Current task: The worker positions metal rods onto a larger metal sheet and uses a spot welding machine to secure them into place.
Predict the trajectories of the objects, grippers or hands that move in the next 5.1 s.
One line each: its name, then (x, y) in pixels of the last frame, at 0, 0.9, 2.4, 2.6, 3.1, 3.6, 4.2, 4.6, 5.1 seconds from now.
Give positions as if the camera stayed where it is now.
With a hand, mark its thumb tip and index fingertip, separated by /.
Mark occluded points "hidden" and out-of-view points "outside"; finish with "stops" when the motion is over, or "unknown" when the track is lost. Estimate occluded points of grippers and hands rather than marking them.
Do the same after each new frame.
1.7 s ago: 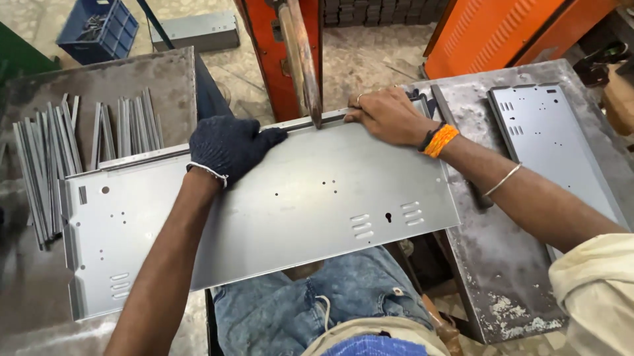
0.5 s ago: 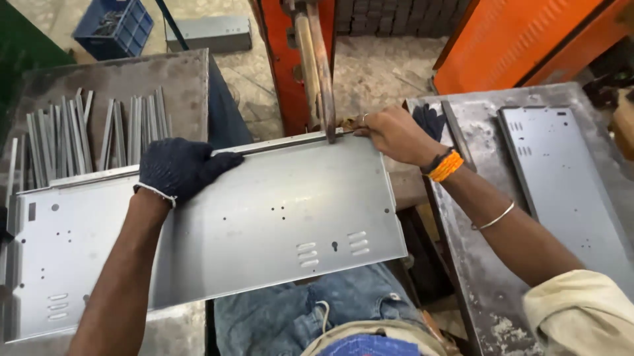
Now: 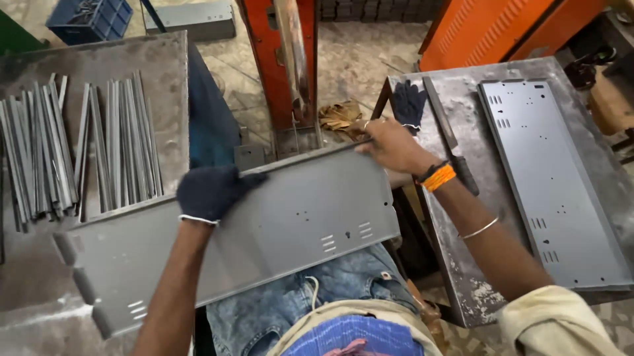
gray vented sheet metal panel: (238, 235) (240, 246) (112, 264) stops
gray vented sheet metal panel: (550, 183) (550, 183) (550, 183) (550, 183) (587, 147) (628, 140) (573, 201) (469, 200) (304, 59)
long metal guide bar: (253, 171) (284, 180) (383, 195) (462, 203) (505, 187) (569, 164) (491, 258) (392, 222) (313, 142)
left hand: (264, 180)/(229, 188) (253, 199)/(237, 191) (364, 180)/(375, 186) (408, 180)/(416, 180) (433, 188)/(435, 196) (426, 189)/(431, 195) (406, 189)/(459, 213) (370, 213)/(380, 203) (325, 167)/(327, 150)
right hand: (356, 148)/(353, 129) (309, 184)/(317, 171) (384, 205)/(385, 194) (434, 180)/(441, 184) (495, 171)/(500, 169) (551, 157)/(555, 151) (509, 253)/(507, 242) (386, 204)/(385, 206) (316, 140)/(309, 133)

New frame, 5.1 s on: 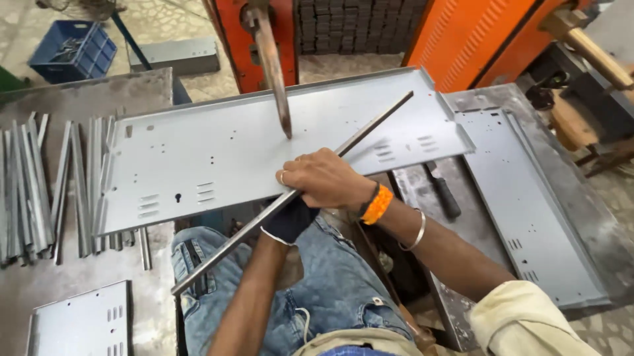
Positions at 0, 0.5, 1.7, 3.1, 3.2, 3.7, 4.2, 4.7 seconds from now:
gray vented sheet metal panel: (277, 148) (272, 158) (272, 155) (285, 166) (282, 166) (266, 167) (263, 163) (260, 166)
long metal guide bar: (297, 190) (464, 145) (284, 90) (273, 96) (276, 97) (263, 102) stops
thin gray metal rod: (145, 245) (145, 245) (145, 245) (191, 177) (236, 153) (260, 111) (256, 109) (252, 111)
left hand: (312, 206)/(313, 187) (276, 201)/(291, 186) (178, 217)/(176, 210) (56, 227)/(51, 225) (114, 191)/(106, 192) (148, 134)/(130, 130) (128, 140)/(127, 133) (120, 136)/(112, 118)
right hand: (300, 187)/(292, 181) (472, 151)/(474, 144) (301, 87)/(315, 91) (276, 95)/(302, 91) (279, 94)/(299, 91) (285, 103)/(284, 97) (289, 98)/(291, 94) (291, 99)/(294, 94)

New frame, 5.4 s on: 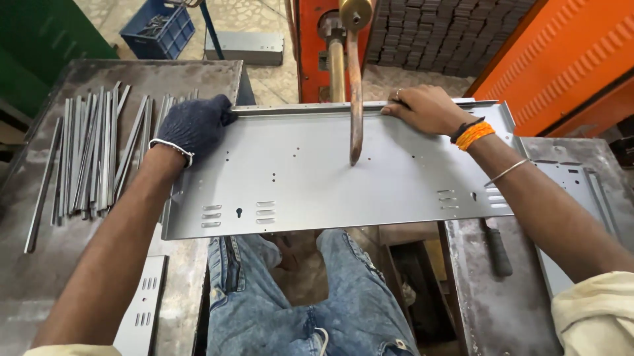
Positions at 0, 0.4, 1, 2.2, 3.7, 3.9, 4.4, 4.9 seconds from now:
gray vented sheet metal panel: (342, 170) (344, 194) (349, 224) (408, 233) (341, 223) (319, 224) (288, 231) (291, 234)
long metal guide bar: (347, 105) (358, 123) (363, 153) (414, 163) (351, 145) (330, 150) (316, 153) (315, 158)
thin gray metal rod: (345, 112) (359, 131) (365, 162) (416, 170) (356, 153) (334, 158) (329, 161) (327, 166)
left hand: (222, 119)/(224, 111) (224, 136)/(223, 129) (227, 165)/(229, 156) (292, 158)/(284, 155) (223, 153)/(213, 151) (195, 160)/(188, 158) (315, 161)/(303, 155) (333, 167)/(301, 169)
right hand: (383, 110)/(397, 108) (391, 126)/(411, 131) (402, 158)/(413, 156) (422, 167)/(435, 164) (420, 152)/(428, 142) (413, 151)/(422, 149) (390, 159)/(397, 156) (390, 161)/(399, 158)

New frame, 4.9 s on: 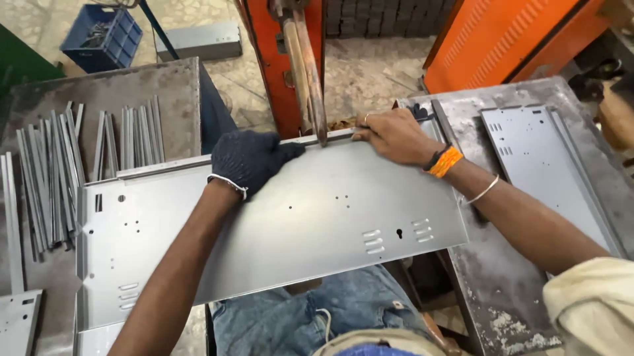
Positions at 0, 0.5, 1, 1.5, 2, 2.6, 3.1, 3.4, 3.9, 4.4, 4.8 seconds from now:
gray vented sheet metal panel: (272, 222) (210, 241) (209, 232) (272, 262) (341, 253) (318, 274) (266, 284) (192, 307) outside (127, 294) (127, 294)
long metal guide bar: (282, 143) (220, 150) (218, 159) (256, 191) (310, 205) (309, 211) (467, 207) (391, 214) (304, 235) (299, 237) (439, 224)
thin gray metal rod: (292, 147) (244, 151) (237, 161) hidden hidden hidden hidden hidden hidden hidden hidden
left hand: (301, 148)/(271, 157) (244, 158)/(209, 169) (232, 171)/(203, 177) (268, 201)/(238, 204) (315, 220)/(291, 219) (308, 226)/(294, 214) (268, 216)/(256, 221) (179, 249)/(173, 260) outside (274, 234)/(284, 232) (415, 214)/(421, 213)
right hand: (356, 133)/(364, 128) (360, 131)/(355, 125) (370, 139)/(359, 126) (380, 160)/(371, 143) (361, 212)/(358, 183) (327, 217)/(329, 206) (477, 216)/(479, 210) (406, 224)/(409, 217) (329, 240)/(329, 233) (330, 247)/(337, 237) (435, 229)/(437, 215)

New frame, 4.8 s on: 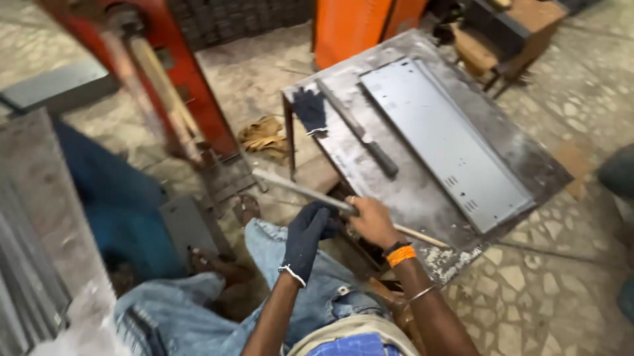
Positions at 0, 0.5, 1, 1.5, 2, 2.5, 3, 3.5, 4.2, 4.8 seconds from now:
gray vented sheet metal panel: (444, 143) (441, 141) (449, 139) (372, 166) (327, 139) (174, 184) (161, 197) (178, 197) (136, 215) (147, 192)
long metal guide bar: (352, 210) (423, 167) (438, 138) (381, 198) (333, 166) (238, 209) (312, 161) (290, 81) (154, 125) (156, 115)
left hand: (321, 213)/(329, 208) (339, 210)/(346, 210) (343, 181)/(353, 182) (320, 163)/(351, 156) (318, 151)/(316, 136) (239, 192)/(238, 184) (241, 222)/(243, 207) (236, 220)/(243, 205) (223, 230)/(226, 217) (79, 289)/(72, 285)
right hand: (349, 215)/(346, 201) (413, 155)/(411, 150) (425, 139)/(427, 131) (390, 190)/(375, 173) (325, 169)/(310, 157) (218, 216)/(210, 215) (308, 175)/(310, 145) (259, 96)/(268, 89) (163, 124)/(165, 102) (169, 117)/(174, 109)

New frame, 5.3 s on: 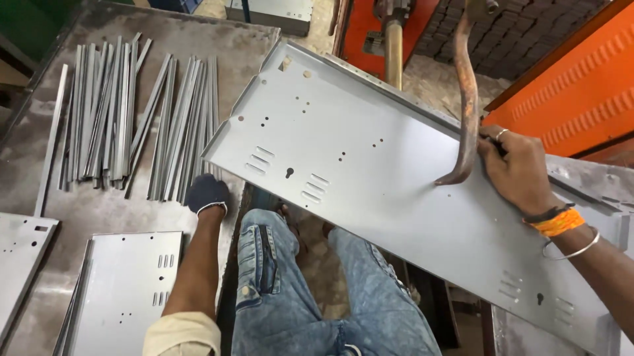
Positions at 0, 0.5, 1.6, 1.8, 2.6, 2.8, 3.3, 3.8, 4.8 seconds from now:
gray vented sheet metal panel: (416, 183) (411, 183) (409, 185) (413, 188) (409, 209) (411, 212) (427, 216) (414, 204) (419, 215)
long metal guide bar: (451, 121) (449, 119) (448, 120) (450, 123) (432, 132) (434, 134) (452, 142) (433, 135) (442, 140)
thin gray metal rod: hidden (217, 178) (226, 182) (228, 187) (318, 175) (362, 170) (446, 151) (431, 140) (438, 147)
left hand: (218, 181)/(211, 185) (218, 187)/(223, 196) (223, 190)/(215, 194) (227, 196)/(227, 200) unknown
right hand: (482, 140)/(479, 129) (477, 139)/(475, 129) (475, 141)/(480, 137) (477, 141)/(480, 133) (454, 132)/(456, 128) (456, 137)/(453, 133) (459, 147)/(452, 133) (462, 141)/(461, 136) (464, 143)/(462, 138)

